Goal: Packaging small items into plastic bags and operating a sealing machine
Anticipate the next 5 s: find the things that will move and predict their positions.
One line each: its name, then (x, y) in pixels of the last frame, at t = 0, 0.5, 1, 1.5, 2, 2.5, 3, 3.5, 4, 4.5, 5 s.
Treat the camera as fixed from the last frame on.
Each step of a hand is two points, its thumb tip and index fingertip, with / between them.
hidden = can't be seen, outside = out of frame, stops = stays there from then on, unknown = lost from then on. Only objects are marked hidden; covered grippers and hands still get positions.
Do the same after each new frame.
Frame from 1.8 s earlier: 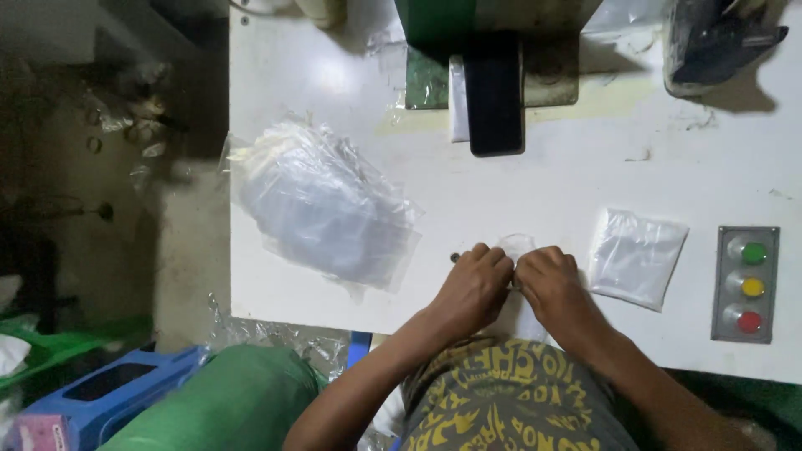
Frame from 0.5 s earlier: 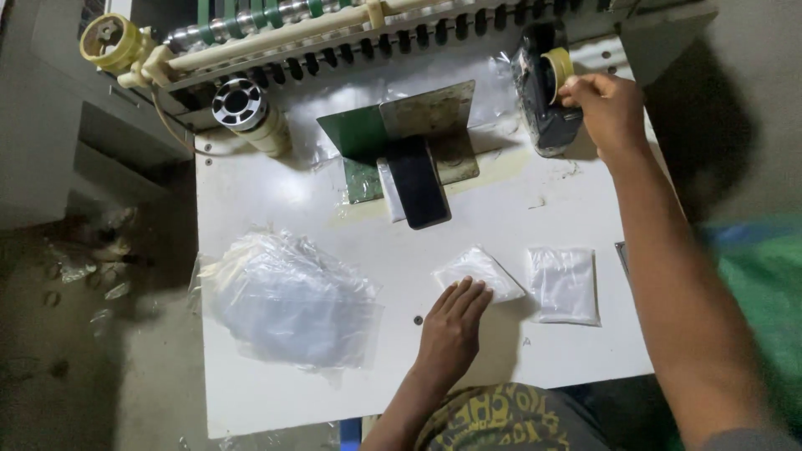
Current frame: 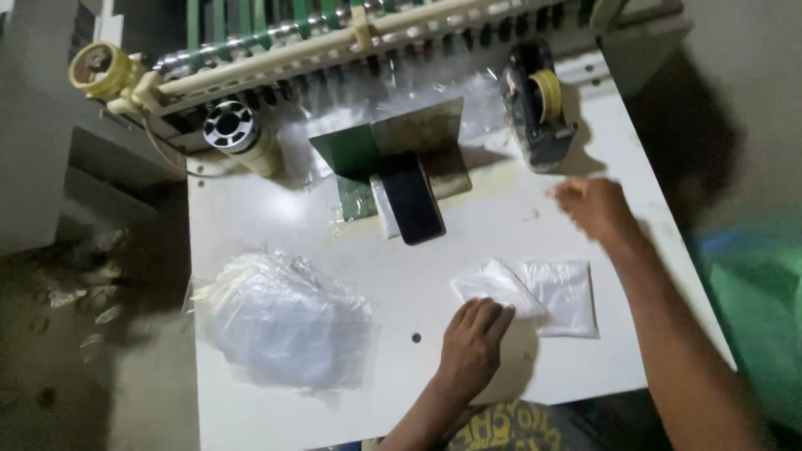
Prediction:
folded packet of clear plastic bags: (497, 291) (532, 290) (555, 282) hidden hidden hidden hidden hidden hidden hidden hidden
stack of clear plastic bags: hidden hidden hidden hidden hidden (326, 122) (326, 122) (321, 123) (321, 123) (314, 116) (314, 108)
stack of clear plastic bags: hidden hidden hidden hidden hidden (457, 93) (457, 93) (450, 87) (453, 87) (448, 79) (460, 78)
left hand: (495, 316)/(513, 302) (526, 309)/(539, 303) (437, 243)/(438, 269) (497, 273)/(464, 270) (452, 273)/(453, 259) (294, 213)/(292, 208) (306, 153)/(308, 157) (272, 159)/(301, 158) (268, 162)/(292, 156) (260, 146)/(300, 153) (325, 129)/(317, 113)
right hand: (558, 192)/(553, 186) (544, 310)/(558, 295) (552, 302)/(579, 272) unknown

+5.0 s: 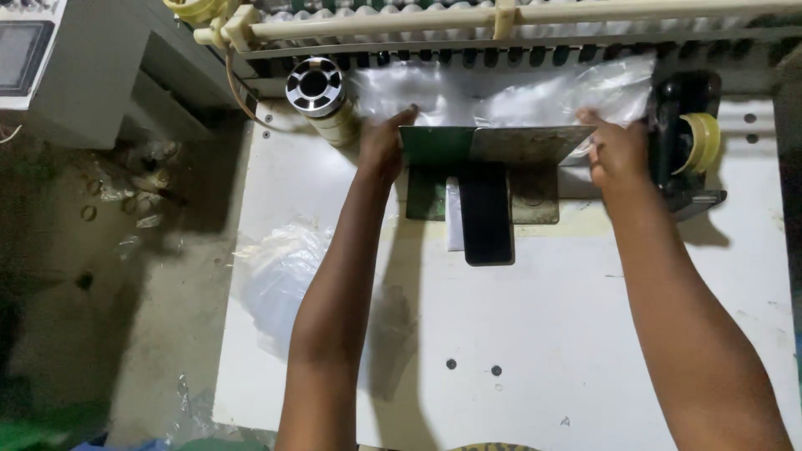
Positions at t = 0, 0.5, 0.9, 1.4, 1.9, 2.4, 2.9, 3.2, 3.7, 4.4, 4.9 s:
stack of clear plastic bags: (411, 98) (374, 247) (495, 356) (518, 361) (502, 438) (510, 441) (501, 373) (528, 375) (511, 388) (531, 369) (498, 351)
stack of clear plastic bags: (576, 100) (599, 291) stops
single clear plastic bag: hidden hidden hidden hidden hidden hidden hidden hidden (421, 396) (473, 353) (494, 350)
left hand: (416, 125)/(412, 104) (393, 264)/(370, 232) (501, 395)/(480, 356) (488, 414)/(476, 399) outside (481, 450)/(482, 430) (464, 378)/(463, 343) (401, 366)/(394, 344) (394, 375)/(401, 376) (499, 414)/(498, 395) outside/(584, 422)
right hand: (571, 114)/(592, 117) (628, 362)/(619, 311) (528, 403)/(529, 319) (536, 413)/(540, 379) (557, 445)/(543, 395) (524, 434)/(504, 423) (518, 394)/(512, 365) (529, 391)/(526, 369) (503, 409)/(487, 374) (557, 412)/(528, 368) (544, 382)/(525, 379)

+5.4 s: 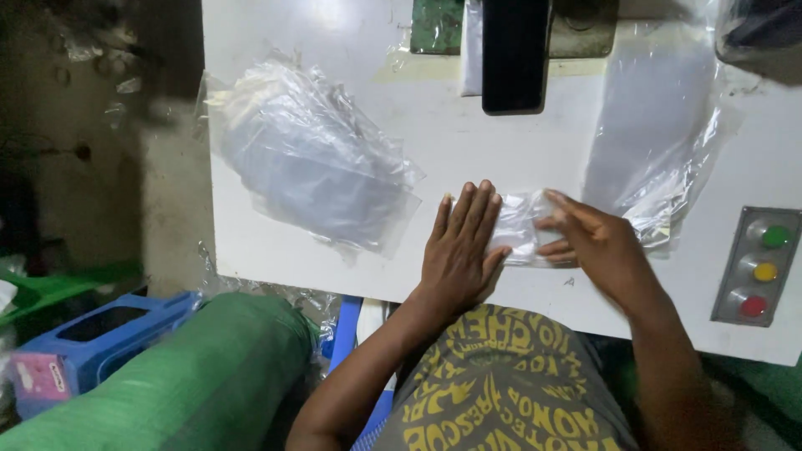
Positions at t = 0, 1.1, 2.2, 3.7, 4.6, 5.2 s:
stack of clear plastic bags: (511, 228) (516, 263) (526, 172) (564, 246) stops
stack of clear plastic bags: (652, 140) (652, 140) (652, 140) (652, 140) (759, 178) (543, 332)
single clear plastic bag: (511, 228) (516, 263) (526, 172) (564, 246) stops
left hand: (511, 249)/(499, 197) (508, 242)/(501, 229) (503, 218)/(534, 201) (593, 201)/(555, 150) (647, 105)/(659, 107) (496, 317)/(501, 293)
right hand: (551, 222)/(546, 204) (521, 249)/(520, 231) outside (665, 170)/(735, 144) (763, 182)/(771, 152) (568, 343)/(544, 289)

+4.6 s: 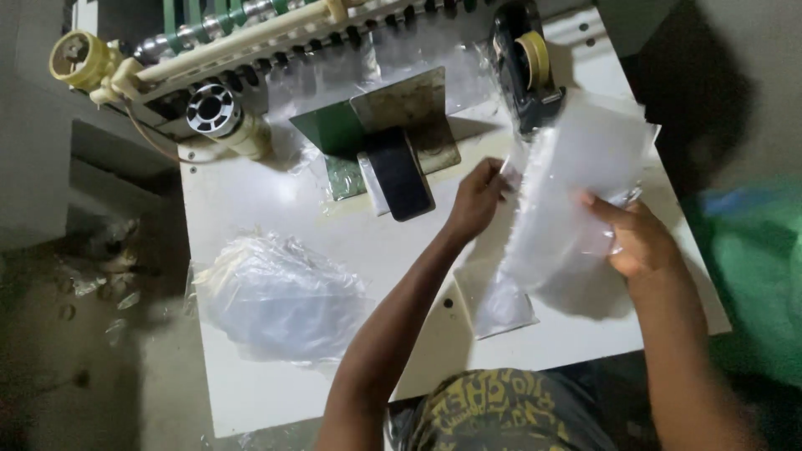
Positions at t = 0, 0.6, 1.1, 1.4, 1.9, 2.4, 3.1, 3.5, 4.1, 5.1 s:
stack of clear plastic bags: (576, 200) (481, 360) (462, 375) (453, 391) (472, 296) (450, 336) (416, 357) (492, 253) (426, 247) (445, 298)
single clear plastic bag: hidden hidden hidden hidden hidden hidden (372, 324) (425, 256) (425, 247) (443, 298)
left hand: (499, 181)/(506, 180) (434, 355)/(438, 339) (435, 394)/(439, 425) (433, 415)/(427, 383) (415, 337)/(392, 304) (328, 330)/(320, 330) (373, 335)/(386, 334) (391, 315)/(402, 284) (456, 312)/(463, 298) (442, 314)/(425, 279)
right hand: (574, 202)/(574, 183) (505, 362)/(476, 326) (508, 356)/(484, 307) (487, 347)/(461, 338) (477, 311)/(479, 298) (457, 338)/(443, 331) (415, 364)/(402, 338) (483, 280)/(479, 259) (476, 279)/(462, 268) (450, 343)/(434, 295)

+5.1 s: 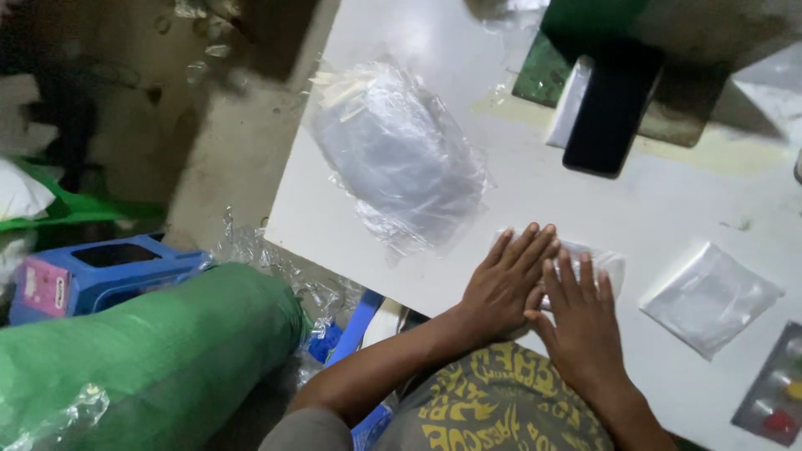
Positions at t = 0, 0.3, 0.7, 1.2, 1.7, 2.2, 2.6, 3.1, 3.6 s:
stack of clear plastic bags: (709, 301) (709, 301) (709, 301) (709, 301) (709, 301) (709, 301) (709, 301) (709, 301) (735, 316)
stack of clear plastic bags: (561, 272) (573, 272) (555, 290) (553, 321) (582, 290) (598, 267) (630, 282) (670, 337) (743, 310)
single clear plastic bag: (709, 301) (709, 301) (709, 301) (709, 301) (709, 301) (709, 301) (709, 301) (709, 301) (735, 316)
single clear plastic bag: (561, 272) (573, 272) (555, 290) (553, 321) (582, 290) (598, 267) (630, 282) (670, 337) (743, 310)
left hand: (549, 285)/(560, 242) (552, 274)/(560, 230) (548, 286)/(552, 253) (545, 308)/(556, 284) (568, 277)/(583, 277) (571, 287)/(604, 282) (601, 301)/(635, 301) (666, 342)/(680, 340) (745, 334)/(711, 269)
right hand: (532, 313)/(551, 261) (562, 282)/(593, 236) (568, 290)/(575, 262) (566, 317)/(561, 293) (612, 278)/(618, 259) outside (792, 214)/(778, 210) (660, 338)/(684, 339) (725, 334)/(787, 328)

